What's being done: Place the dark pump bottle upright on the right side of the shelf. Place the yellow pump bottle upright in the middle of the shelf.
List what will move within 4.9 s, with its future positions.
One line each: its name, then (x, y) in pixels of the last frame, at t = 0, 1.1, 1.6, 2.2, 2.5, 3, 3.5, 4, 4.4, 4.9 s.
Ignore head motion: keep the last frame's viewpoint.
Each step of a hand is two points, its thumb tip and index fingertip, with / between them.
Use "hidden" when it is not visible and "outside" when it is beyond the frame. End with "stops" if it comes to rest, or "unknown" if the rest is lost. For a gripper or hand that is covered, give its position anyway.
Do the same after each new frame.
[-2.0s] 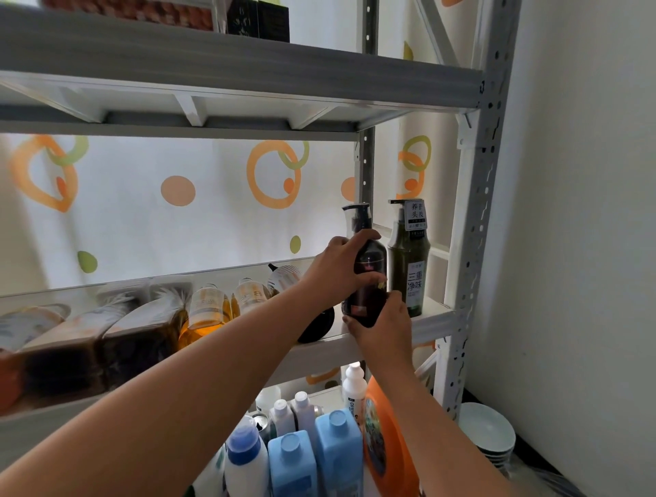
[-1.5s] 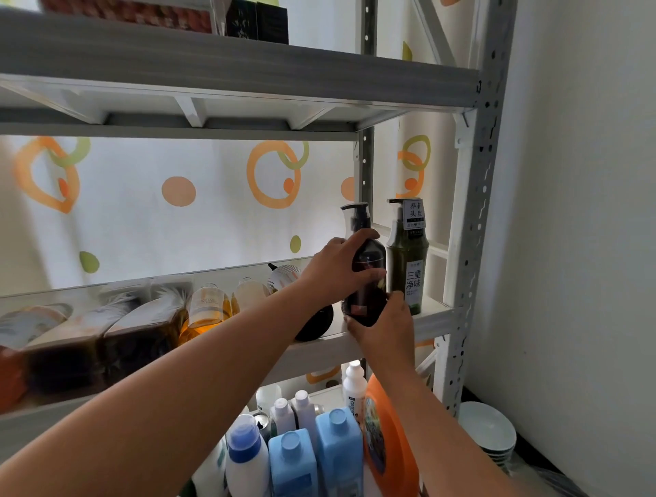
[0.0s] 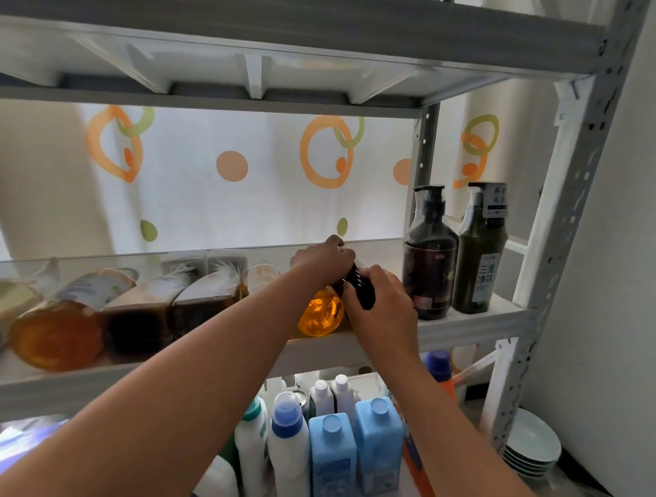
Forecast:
black pump bottle: (355, 284) (362, 255) (364, 261) (368, 263) stops
yellow bottle with black cap: (321, 307) (321, 307) (321, 307) (321, 307) (321, 307) (321, 307) (312, 295) (317, 279) (314, 269) (319, 271)
left hand: (347, 250)/(341, 246) (371, 233)/(344, 209) (380, 257)/(356, 221) (386, 226)/(355, 222) (395, 227)/(355, 223) (337, 208)/(328, 227) (316, 249)/(309, 246) (321, 224)/(302, 210) (318, 209)/(304, 191) (330, 219)/(326, 206)
right hand: (350, 279)/(361, 270) (342, 300)/(367, 284) (338, 301)/(383, 270) (346, 302)/(395, 266) (346, 300)/(400, 266) (349, 301)/(362, 280) (293, 314)/(315, 287) (300, 322)/(325, 298) (302, 318)/(323, 306) (306, 317)/(331, 287)

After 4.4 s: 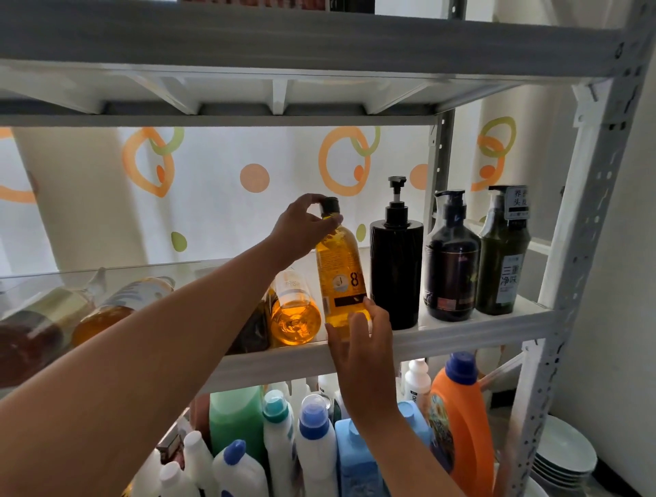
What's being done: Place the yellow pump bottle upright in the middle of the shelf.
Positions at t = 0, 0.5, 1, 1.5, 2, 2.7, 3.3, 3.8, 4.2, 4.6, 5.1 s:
yellow bottle with black cap: (293, 310) (293, 310) (293, 310) (293, 310) (293, 310) (287, 309) (292, 282) (292, 276) (291, 277) (291, 281) (292, 282)
left hand: (342, 217)/(327, 200) (355, 226)/(349, 213) (349, 228)/(350, 215) (347, 230)/(353, 216) (301, 222)/(315, 215) (281, 254)/(288, 248) (300, 230)/(283, 221) (299, 221)/(294, 227) (301, 226)/(303, 232) (307, 230)/(305, 236) (301, 216)/(305, 239)
right hand: (330, 320)/(350, 309) (334, 319)/(357, 291) (331, 320)/(357, 295) (335, 320)/(359, 300) (299, 305)/(303, 286) (289, 366)/(278, 308) (288, 355)/(285, 312) (291, 350)/(293, 322) (291, 345)/(292, 326) (293, 346)/(293, 331) (295, 346)/(294, 333)

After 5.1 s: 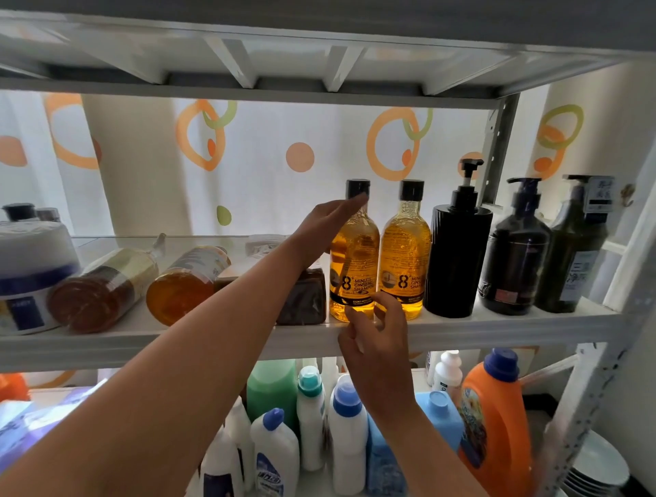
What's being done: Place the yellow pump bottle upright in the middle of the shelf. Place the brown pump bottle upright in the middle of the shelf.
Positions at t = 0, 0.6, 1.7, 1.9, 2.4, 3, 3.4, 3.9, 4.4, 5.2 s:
brown bottle with foam-wrapped top: (304, 294) (295, 286) (300, 258) (301, 255) (301, 245) (300, 242) stops
brown bottle with foam-wrapped top: (241, 271) (241, 271) (241, 271) (241, 271) (241, 271) (241, 271) (241, 271) (241, 271) (241, 271) (252, 263)
left hand: (366, 194)/(365, 218) (319, 189)/(328, 197) (296, 201)/(285, 194) (290, 183)/(285, 180) (300, 152)/(281, 141) (310, 238)/(304, 222) (310, 252)/(305, 205) (310, 250)/(311, 222) (307, 239)/(304, 215) (257, 216)/(260, 212)
right hand: (350, 323)/(349, 311) (287, 309)/(290, 276) (293, 300)/(282, 271) (297, 299)/(282, 273) (299, 313)/(281, 281) (284, 315)/(283, 280) (281, 330)/(287, 298) (285, 333)/(288, 302) (279, 330)/(279, 312) (217, 346)/(226, 282)

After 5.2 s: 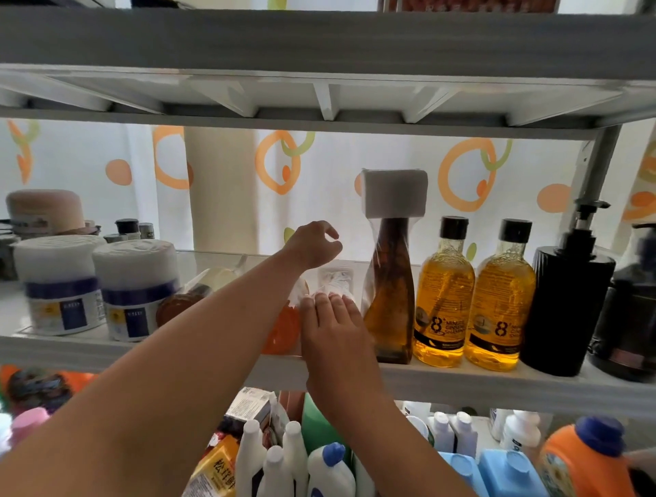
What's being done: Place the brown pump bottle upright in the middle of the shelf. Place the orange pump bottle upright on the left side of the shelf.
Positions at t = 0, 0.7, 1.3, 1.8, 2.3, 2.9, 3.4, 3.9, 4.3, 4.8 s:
brown bottle with foam-wrapped top: (334, 292) (332, 287) (329, 277) (326, 271) stops
orange pump bottle: (286, 326) (286, 326) (286, 326) (286, 326) (286, 326) (286, 326) (286, 326) (265, 303) stops
left hand: (336, 244)/(337, 240) (342, 240)/(324, 229) (335, 219)/(308, 200) (332, 216)/(318, 188) (331, 224)/(318, 186) (344, 280)/(339, 265) (336, 290)/(331, 258) (289, 241)/(301, 231) (295, 265)/(300, 272) (292, 259)/(280, 266)
right hand: (298, 375)/(309, 310) (301, 358)/(309, 306) (294, 365)/(297, 322) (293, 382)/(300, 334) (290, 373)/(300, 339) (296, 375)/(301, 342) (285, 375)/(290, 349) (242, 336)/(242, 283) (253, 324)/(246, 284) (261, 361)/(257, 313)

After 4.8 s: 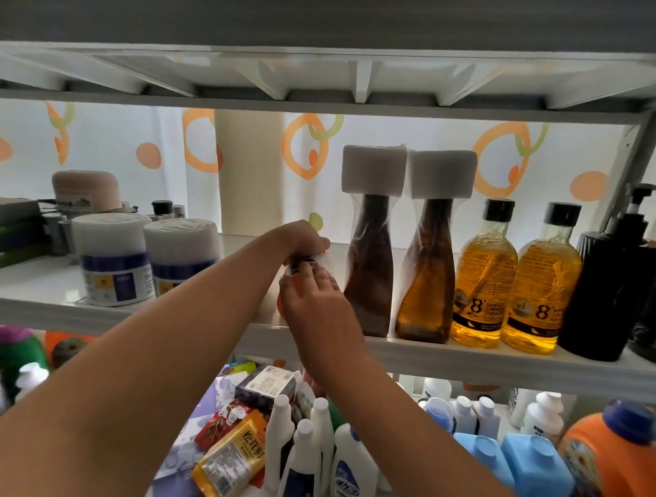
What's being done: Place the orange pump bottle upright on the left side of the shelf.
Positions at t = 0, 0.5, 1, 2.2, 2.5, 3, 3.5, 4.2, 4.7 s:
orange pump bottle: (305, 281) (317, 270) (316, 266) (315, 271) stops
amber pump bottle with gold label: hidden hidden (200, 289) (200, 289) (200, 289) (200, 289) (229, 274) (255, 264) (254, 255)
left hand: (327, 241)/(313, 247) (340, 228)/(340, 224) (333, 218)/(333, 205) (337, 245)/(315, 222) (338, 246)/(315, 224) (257, 227)/(265, 224) (270, 228)/(265, 230) (285, 241)/(285, 242) (284, 220)/(249, 200)
right hand: (301, 337)/(297, 291) (297, 343)/(301, 297) (299, 368)/(298, 318) (294, 356)/(295, 320) (289, 355)/(291, 323) (221, 320)/(221, 288) (223, 298)/(213, 249) (219, 318)/(217, 266) (251, 322)/(225, 284)

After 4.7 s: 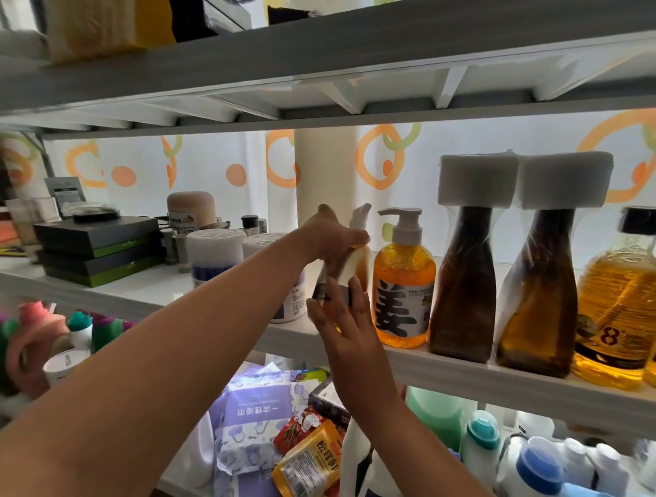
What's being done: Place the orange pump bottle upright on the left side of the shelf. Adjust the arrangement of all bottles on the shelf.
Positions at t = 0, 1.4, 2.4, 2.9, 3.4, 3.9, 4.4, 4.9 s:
white jar with blue band: (215, 256) (215, 256) (215, 256) (215, 256) (215, 256) (215, 256) (206, 278) (202, 278)
left hand: (368, 233)/(332, 214) (366, 234)/(352, 214) (367, 230)/(352, 229) (309, 202)/(310, 206) (313, 249)/(308, 235) (333, 248)/(318, 237) (267, 218)/(258, 209) (237, 251)/(224, 229)
right hand: (337, 335)/(314, 296) (335, 363)/(333, 324) (334, 348)/(336, 317) (303, 354)/(300, 336) (306, 389)/(306, 353) (306, 386)/(305, 352) (281, 357)/(277, 322) (269, 263)/(265, 240)

